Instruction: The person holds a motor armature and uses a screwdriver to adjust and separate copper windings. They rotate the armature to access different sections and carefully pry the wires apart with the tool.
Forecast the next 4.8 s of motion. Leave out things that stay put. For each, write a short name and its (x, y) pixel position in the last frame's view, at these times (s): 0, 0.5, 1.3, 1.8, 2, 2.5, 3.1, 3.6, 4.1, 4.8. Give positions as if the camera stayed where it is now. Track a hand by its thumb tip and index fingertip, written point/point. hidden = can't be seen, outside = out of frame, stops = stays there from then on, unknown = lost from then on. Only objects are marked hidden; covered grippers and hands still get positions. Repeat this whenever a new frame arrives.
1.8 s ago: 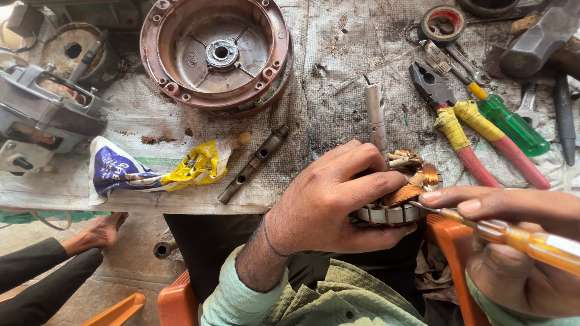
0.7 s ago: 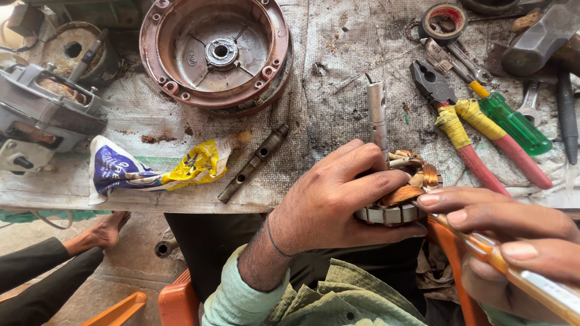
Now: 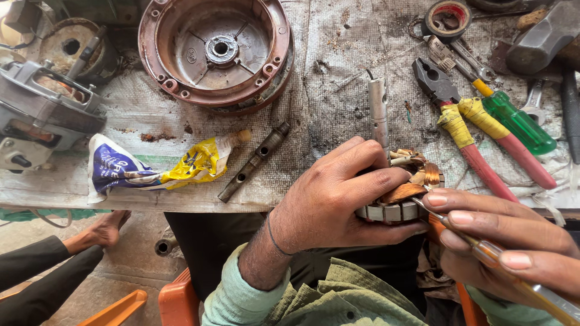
orange-handled tester screwdriver: (503, 266) (509, 226) (501, 261) (515, 231) (502, 240) (498, 249) (498, 217) (504, 243) (499, 255) (502, 193)
right hand: (440, 238)/(449, 217) (468, 222)/(504, 202) (439, 245)/(441, 219) (485, 221)/(502, 205) (456, 233)/(474, 225) (433, 225)/(451, 220) (458, 211)/(480, 188) (457, 239)/(467, 218) (444, 233)/(473, 225) (452, 198)/(478, 170)

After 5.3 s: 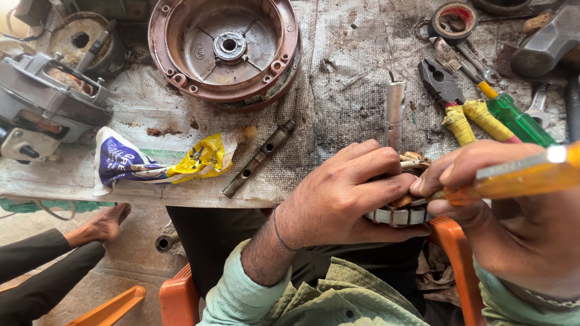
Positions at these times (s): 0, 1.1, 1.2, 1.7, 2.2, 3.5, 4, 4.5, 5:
orange-handled tester screwdriver: (494, 186) (500, 219) (496, 213) (518, 207) (509, 227) (515, 249) (519, 242) (513, 259) (505, 185)
right hand: (444, 204)/(460, 173) (427, 210)/(460, 187) (432, 207)/(457, 183) (464, 202)/(487, 185) (448, 217)/(460, 201) (455, 222)/(479, 214) (471, 240)/(497, 212) (463, 227)/(481, 220) (467, 194)/(482, 166)

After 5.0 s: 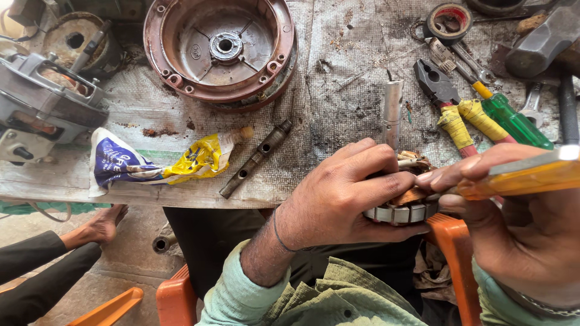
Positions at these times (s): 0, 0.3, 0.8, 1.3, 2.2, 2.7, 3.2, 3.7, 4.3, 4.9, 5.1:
motor armature with copper windings and steel shaft: (401, 186) (401, 184) (373, 177) (368, 175) (379, 183) (382, 184) (378, 186) (375, 183) stops
orange-handled tester screwdriver: (500, 184) (510, 184) (513, 191) (490, 222) (488, 234) (489, 213) (484, 200) (482, 179) (483, 255) (488, 191) (493, 219)
left hand: (413, 230)/(413, 183) (413, 228)/(408, 183) (357, 215)/(365, 160) (374, 216)/(381, 157) (398, 224)/(395, 181) (404, 227)/(400, 183) (405, 227)/(396, 192) (405, 224)/(392, 189) (398, 223)/(389, 183) (404, 223)/(389, 185) (401, 220)/(389, 180)
right hand: (463, 193)/(478, 166) (465, 190)/(485, 161) (482, 182)/(505, 167) (440, 208)/(450, 196) (414, 225)/(440, 200) (443, 201)/(477, 180) (424, 201)/(456, 179) (428, 193)/(447, 167) (410, 234)/(416, 214) (432, 196)/(456, 178) (438, 212)/(460, 194)

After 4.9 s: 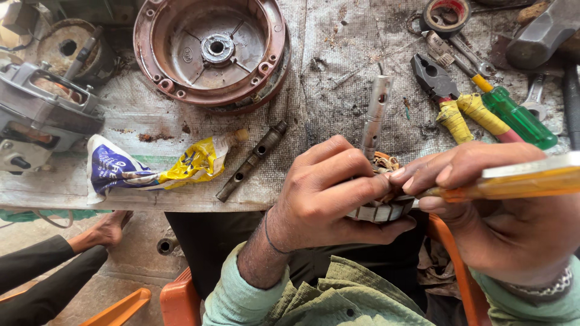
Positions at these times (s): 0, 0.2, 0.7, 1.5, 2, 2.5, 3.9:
orange-handled tester screwdriver: (489, 188) (495, 217) (481, 269) (479, 259) (480, 244) (486, 252) (458, 273)
left hand: (405, 222)/(388, 184) (401, 218)/(388, 179) (400, 217)/(388, 176) (394, 214)/(386, 173) (396, 215)/(388, 179) (399, 213)/(389, 172) (395, 222)/(390, 178)
right hand: (432, 194)/(456, 175) (439, 210)/(460, 192) (452, 264)/(458, 243) (426, 253)/(427, 223) (416, 216)/(443, 205) (428, 227)/(446, 214) (400, 245)/(424, 215)

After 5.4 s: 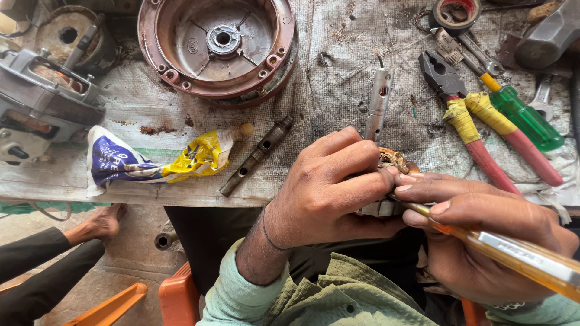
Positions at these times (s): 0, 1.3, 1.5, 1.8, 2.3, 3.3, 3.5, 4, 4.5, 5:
motor armature with copper windings and steel shaft: (380, 179) (371, 175) (369, 176) (368, 176) (372, 169) (387, 157) (387, 158) (391, 159) (405, 159) (395, 155)
orange-handled tester screwdriver: (483, 242) (501, 230) (500, 235) (495, 243) (477, 251) (485, 206) (468, 208) (479, 206) (495, 193) (475, 180)
left hand: (397, 224)/(395, 176) (396, 212)/(379, 169) (394, 212)/(377, 170) (394, 211)/(381, 170) (402, 207)/(405, 162) (423, 191)/(409, 153) (422, 190)/(410, 154) (427, 191)/(412, 157) (441, 191)/(428, 153) (431, 190)/(417, 156)
right hand: (424, 213)/(458, 200) (445, 218)/(436, 203) (446, 212)/(476, 198) (426, 211)/(450, 201) (430, 211)/(441, 192) (444, 174)/(450, 160) (439, 197)/(434, 171) (451, 176)/(451, 166) (466, 171)/(465, 167) (448, 169)/(449, 166)

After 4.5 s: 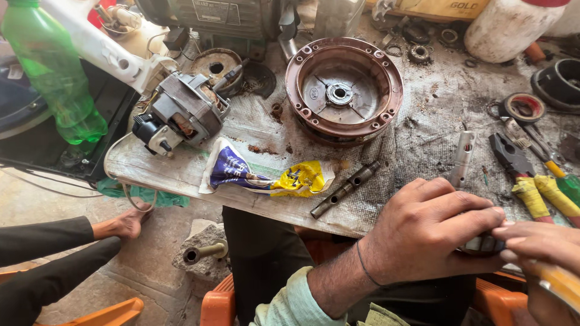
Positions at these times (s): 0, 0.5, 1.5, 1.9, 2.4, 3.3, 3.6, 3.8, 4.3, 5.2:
motor armature with copper windings and steel shaft: (466, 220) (455, 215) (447, 222) (444, 222) (450, 223) (416, 221) (411, 224) (409, 226) stops
orange-handled tester screwdriver: (548, 273) (527, 256) (515, 279) (512, 277) (538, 287) (537, 291) (536, 302) (530, 305) (526, 304) (528, 323)
left hand: (502, 258)/(491, 218) (490, 255)/(479, 219) (480, 265)/(472, 222) (481, 260)/(472, 220) (490, 258)/(469, 224) (430, 262)/(433, 211) (422, 262)/(436, 219) (433, 266)/(432, 221) (434, 266)/(433, 223) (428, 266)/(432, 225)
right hand: (516, 245)/(516, 242) (498, 241)/(499, 237) (481, 265)/(486, 238) (478, 250)/(487, 234) (479, 275)/(496, 246) (484, 266)/(517, 251) (478, 281)/(511, 259) (465, 275)/(500, 252) (461, 275)/(493, 253) (446, 274)/(462, 263)

